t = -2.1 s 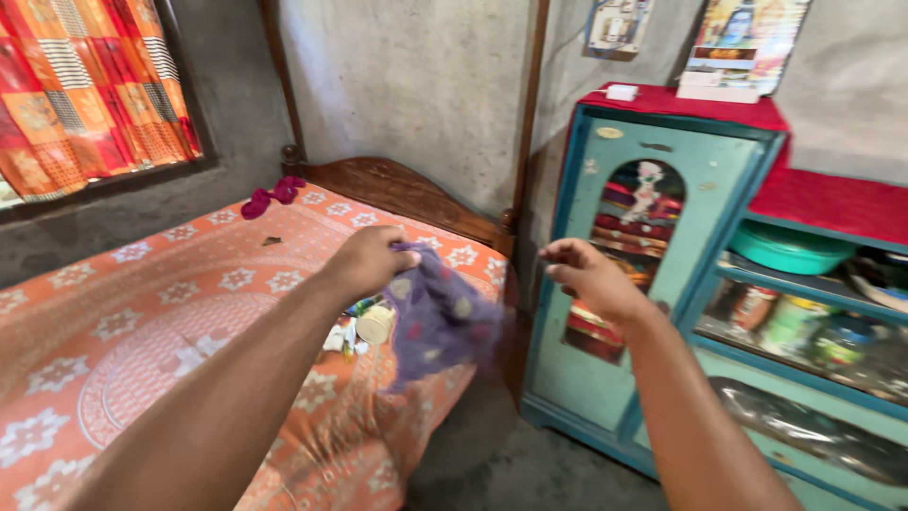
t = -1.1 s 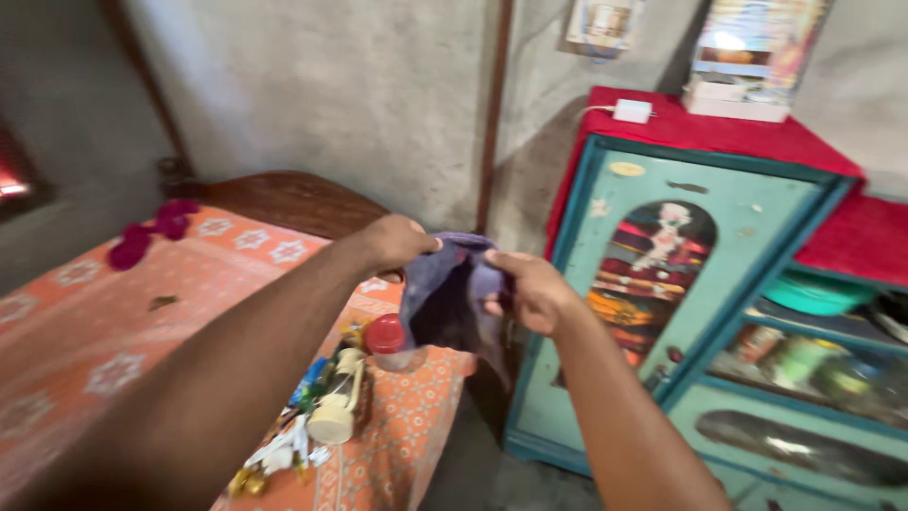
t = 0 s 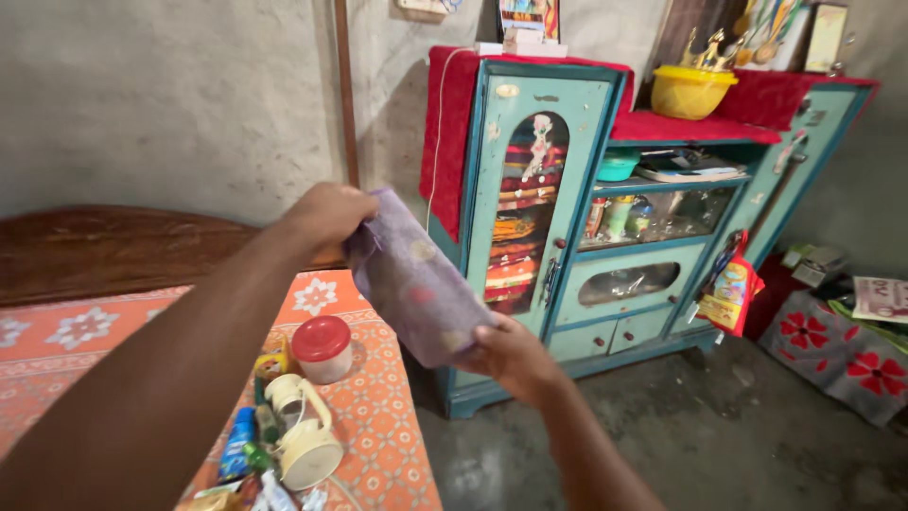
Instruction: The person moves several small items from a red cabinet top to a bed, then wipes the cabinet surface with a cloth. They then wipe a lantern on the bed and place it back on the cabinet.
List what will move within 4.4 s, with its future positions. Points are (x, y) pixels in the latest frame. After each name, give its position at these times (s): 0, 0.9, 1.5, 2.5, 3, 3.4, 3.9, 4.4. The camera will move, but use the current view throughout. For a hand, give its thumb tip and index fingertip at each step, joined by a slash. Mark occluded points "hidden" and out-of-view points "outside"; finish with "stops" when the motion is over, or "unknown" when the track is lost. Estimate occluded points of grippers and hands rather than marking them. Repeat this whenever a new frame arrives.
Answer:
purple patterned cloth: (414, 284) (367, 355) (357, 432) (394, 481) (443, 500) (400, 430) (404, 432) (408, 435)
cream lantern with black top: (301, 429) (301, 429) (325, 432) (364, 457) (388, 482) (388, 492) stops
left hand: (374, 208)/(371, 221) (341, 395)/(381, 372) (306, 391)/(305, 398) (338, 382)/(339, 392) (387, 407)/(392, 414) (381, 399)/(400, 405) (382, 411)/(403, 410) (382, 419)/(403, 421)
right hand: (485, 327)/(462, 317) (358, 353)/(365, 335) (352, 403)/(349, 410) (387, 481)/(392, 463) (439, 473)/(443, 477) (399, 447)/(404, 423) (415, 445)/(408, 438) (413, 444)/(406, 437)

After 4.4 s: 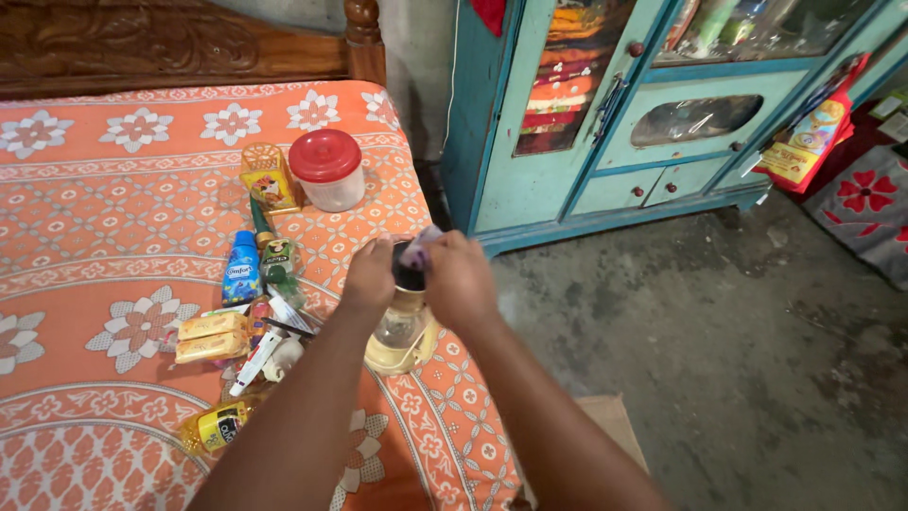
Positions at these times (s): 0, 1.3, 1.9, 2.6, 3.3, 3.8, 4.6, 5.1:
purple patterned cloth: (420, 250) (469, 253) (481, 301) (460, 278) (457, 310) (434, 265) (427, 256) (465, 299)
cream lantern with black top: (403, 315) (443, 316) (418, 318) (426, 319) (411, 305) (407, 304) (405, 306) (413, 306)
left hand: (386, 234)/(412, 239) (445, 238)/(464, 248) (453, 307)/(455, 248) (451, 236)/(407, 228) (413, 224)/(390, 230) stops
right hand: (427, 261)/(418, 253) (460, 256)/(463, 263) (487, 290)/(481, 284) (457, 299)/(456, 262) (451, 290)/(449, 302) (439, 298)/(433, 259) (437, 283)/(432, 256) (457, 296)/(453, 296)

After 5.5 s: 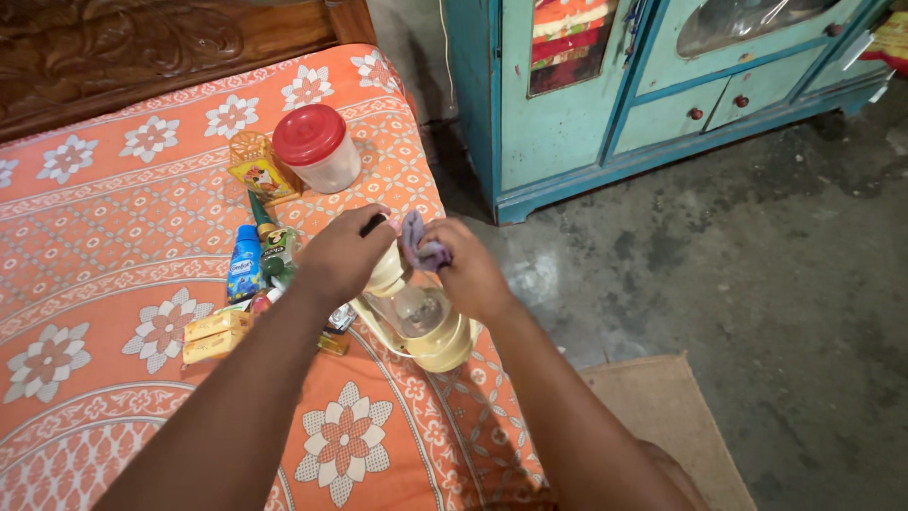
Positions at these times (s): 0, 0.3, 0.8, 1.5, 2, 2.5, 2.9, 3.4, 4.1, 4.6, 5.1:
purple patterned cloth: (421, 244) (441, 259) (426, 268) (423, 274) (404, 282) (449, 270) (400, 261) (409, 266) (412, 263) (431, 296) (439, 282)
cream lantern with black top: (411, 302) (403, 301) (384, 283) (391, 262) (391, 257) (394, 265) (387, 262) (392, 264) (395, 257) (394, 268) (390, 270)
left hand: (388, 224)/(385, 218) (377, 230)/(375, 217) (351, 203)/(317, 191) (361, 211)/(344, 182) (357, 200)/(343, 181) (354, 205)/(339, 181) (366, 216)/(348, 186) (380, 219)/(369, 194) (369, 203)/(362, 189) (342, 215)/(334, 204) (335, 227)/(332, 211)
right hand: (436, 259)/(428, 243) (429, 266)/(433, 256) (422, 290)/(427, 269) (409, 283)/(403, 274) (406, 297)/(411, 286) (434, 280)/(450, 289) (385, 284)/(399, 243) (392, 266)/(406, 228) (397, 301)/(406, 257) (421, 327)/(429, 290) (436, 296)/(447, 272)

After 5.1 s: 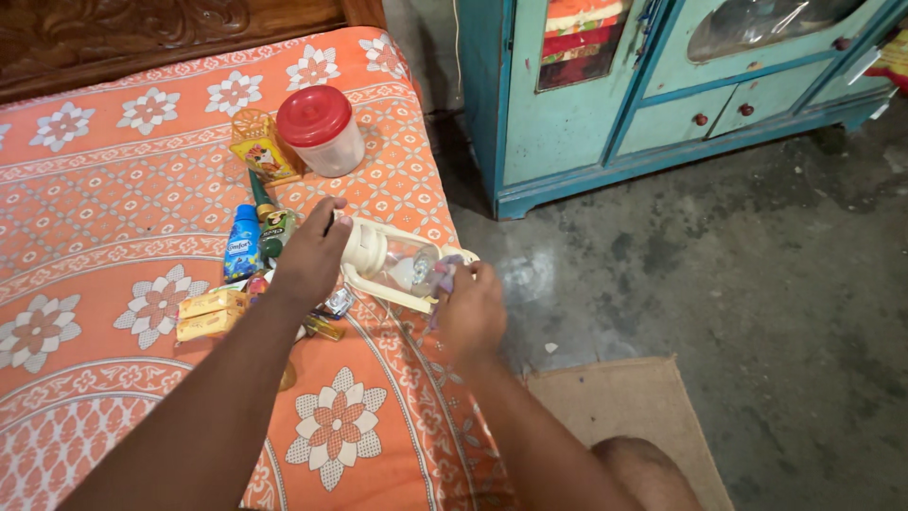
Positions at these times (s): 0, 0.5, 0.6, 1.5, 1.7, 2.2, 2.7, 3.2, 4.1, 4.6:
purple patterned cloth: (445, 278) (440, 299) (436, 273) (449, 267) (440, 278) (448, 280) (466, 332) (390, 258) (444, 223) (466, 272)
cream lantern with black top: (397, 264) (397, 267) (398, 268) (387, 286) (378, 287) (388, 273) (406, 268) (401, 265) (414, 279) (414, 272)
left hand: (344, 218)/(341, 202) (356, 223)/(350, 205) (366, 224)/(360, 205) (341, 247)/(336, 237) (323, 238)/(301, 241) (348, 219)/(325, 195) (386, 213)/(370, 182) (377, 223)/(356, 192) (394, 224)/(376, 193) (389, 215)/(376, 189)
right hand: (442, 292)/(453, 268) (444, 273)/(444, 263) (442, 273)/(434, 257) (447, 280)/(453, 259) (437, 294)/(443, 274) (444, 291)/(444, 267) (447, 292)/(459, 294) (405, 290)/(392, 242) (449, 249)/(446, 211) (468, 268)/(469, 249)

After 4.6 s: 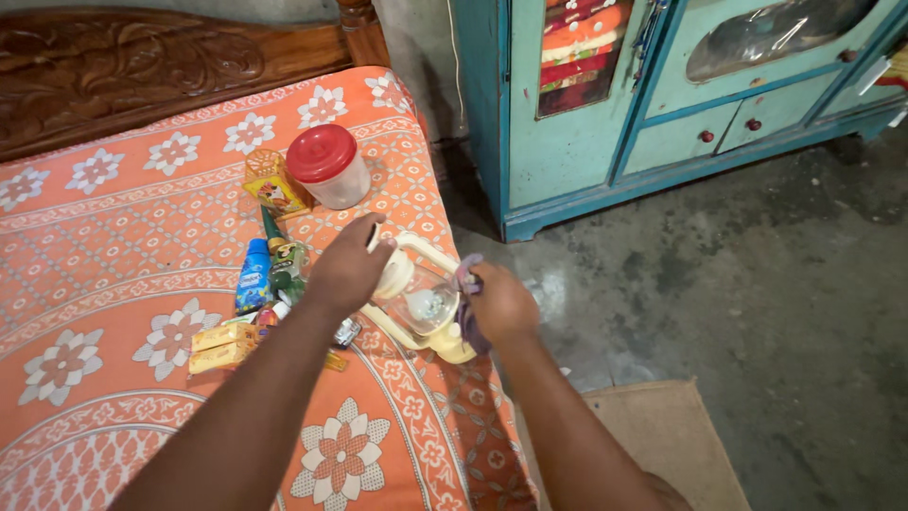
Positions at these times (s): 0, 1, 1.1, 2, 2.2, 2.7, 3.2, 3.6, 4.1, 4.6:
purple patterned cloth: (470, 294) (440, 282) (483, 345) (444, 294) (450, 306) (425, 298) (427, 322) (419, 280) (407, 274) (415, 279)
cream lantern with black top: (417, 295) (398, 291) (404, 292) (398, 310) (390, 311) (368, 298) (376, 292) (401, 295) (401, 291) (405, 298)
left hand: (392, 240)/(380, 216) (358, 221)/(367, 214) (363, 226)/(375, 222) (376, 241)/(380, 247) (346, 240)/(350, 234) (311, 259)/(319, 276) (323, 231)/(320, 241) (371, 235)/(365, 229) (381, 228)/(377, 225) (388, 229)/(386, 227)
right hand: (471, 290)/(473, 272) (428, 293)/(439, 276) (451, 287)/(462, 288) (432, 302)/(445, 278) (440, 318)/(442, 301) (426, 318)/(424, 289) (418, 325)/(417, 313) (416, 303)/(419, 266) (409, 297)/(411, 263) (415, 294)/(409, 276)

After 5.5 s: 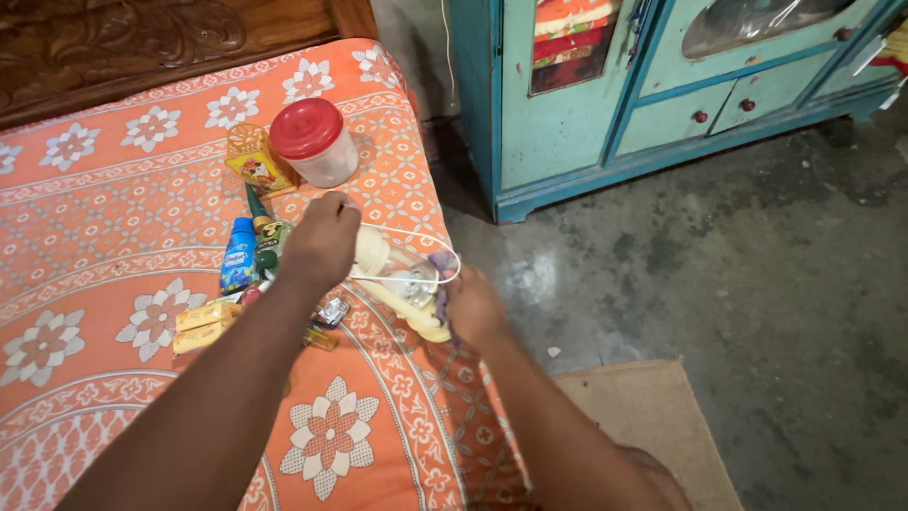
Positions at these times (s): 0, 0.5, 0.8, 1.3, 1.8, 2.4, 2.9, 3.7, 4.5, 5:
purple patterned cloth: (444, 284) (443, 324) (447, 319) (450, 300) (444, 302) (457, 317) (444, 311) (451, 274) (427, 267) (443, 290)
cream lantern with black top: (397, 275) (385, 277) (387, 273) (397, 286) (366, 293) (372, 278) (375, 292) (386, 294) (402, 300) (388, 297)
left hand: (348, 209)/(347, 208) (329, 209)/(328, 214) (334, 209)/(330, 209) (357, 222)/(355, 219) (318, 236)/(307, 243) (322, 239)/(324, 220) (348, 259)/(314, 237) (363, 266)/(336, 230) (389, 270)/(378, 212) (371, 258)/(330, 218)
right hand: (451, 275)/(452, 272) (434, 303)/(443, 294) (438, 285)/(442, 279) (456, 263)/(448, 277) (447, 273)/(440, 285) (454, 279)/(459, 283) (437, 295)/(439, 283) (452, 268)/(459, 256) (426, 272)/(422, 262) (436, 301)/(438, 285)

